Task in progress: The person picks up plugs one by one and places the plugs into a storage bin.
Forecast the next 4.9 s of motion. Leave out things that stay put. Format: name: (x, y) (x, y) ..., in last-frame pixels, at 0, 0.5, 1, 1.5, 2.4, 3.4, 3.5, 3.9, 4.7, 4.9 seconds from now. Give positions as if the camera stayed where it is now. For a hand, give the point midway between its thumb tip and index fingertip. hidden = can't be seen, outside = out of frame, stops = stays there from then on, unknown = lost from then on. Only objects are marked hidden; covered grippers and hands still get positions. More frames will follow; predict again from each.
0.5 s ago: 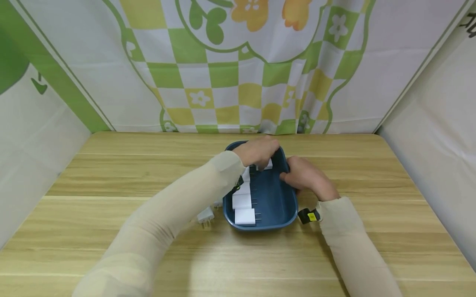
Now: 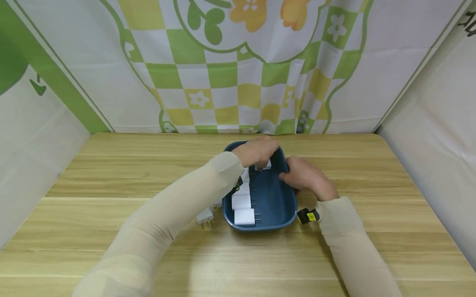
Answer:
white plug: (218, 204) (218, 204) (218, 204) (218, 204) (218, 204) (218, 204) (218, 204) (214, 198) (215, 194) (214, 191)
left hand: (260, 162) (259, 162) (261, 158) (260, 153) (228, 153) (212, 181) (212, 184) (213, 194) stops

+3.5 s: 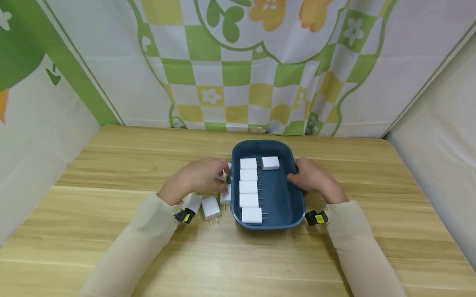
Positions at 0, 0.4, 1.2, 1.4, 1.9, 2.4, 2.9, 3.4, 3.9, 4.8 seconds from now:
white plug: (225, 196) (226, 195) (226, 191) (225, 188) (219, 180) (211, 172) (214, 163) (235, 154) (265, 162) (278, 173)
left hand: (221, 181) (222, 191) (223, 195) (224, 193) (217, 186) (210, 178) (212, 167) (233, 157) (257, 161) (271, 173)

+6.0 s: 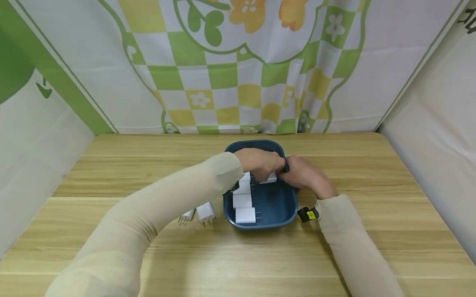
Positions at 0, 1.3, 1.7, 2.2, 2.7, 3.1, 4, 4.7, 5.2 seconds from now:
left hand: (261, 177) (264, 175) (263, 172) (261, 171) (247, 155) (222, 152) (209, 176) (206, 181) (204, 177)

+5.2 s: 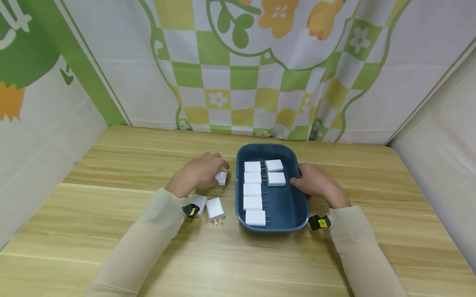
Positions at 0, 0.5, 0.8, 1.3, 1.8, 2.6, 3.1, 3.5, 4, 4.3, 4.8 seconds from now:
white plug: (221, 177) (220, 178) (219, 176) (239, 160) (277, 169) (279, 184) (278, 186) (279, 188) (281, 191) stops
left hand: (217, 176) (215, 178) (215, 177) (236, 163) (272, 170) (277, 180) (275, 181) (276, 184) (281, 185) stops

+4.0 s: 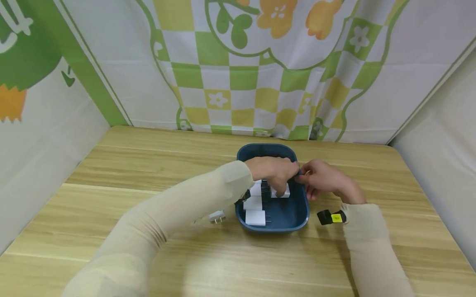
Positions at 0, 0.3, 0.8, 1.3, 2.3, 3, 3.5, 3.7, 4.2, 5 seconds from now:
left hand: (281, 185) (282, 182) (281, 185) (280, 187) (275, 185) (274, 185) (277, 178) (273, 169) (250, 165) (211, 172)

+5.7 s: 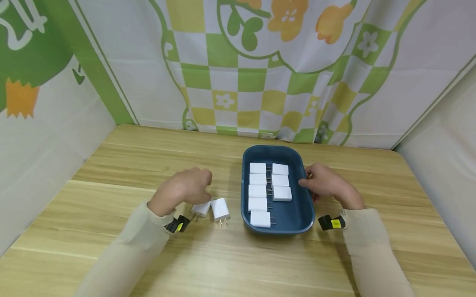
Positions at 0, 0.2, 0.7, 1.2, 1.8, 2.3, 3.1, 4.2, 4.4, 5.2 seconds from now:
white plug: (201, 208) (201, 209) (201, 210) (197, 209) (197, 208) (200, 201) (239, 167) (287, 193) (288, 199) (288, 205)
left hand: (204, 191) (203, 197) (202, 199) (200, 200) (194, 201) (196, 195) (231, 169) (279, 189) (282, 195) (284, 200)

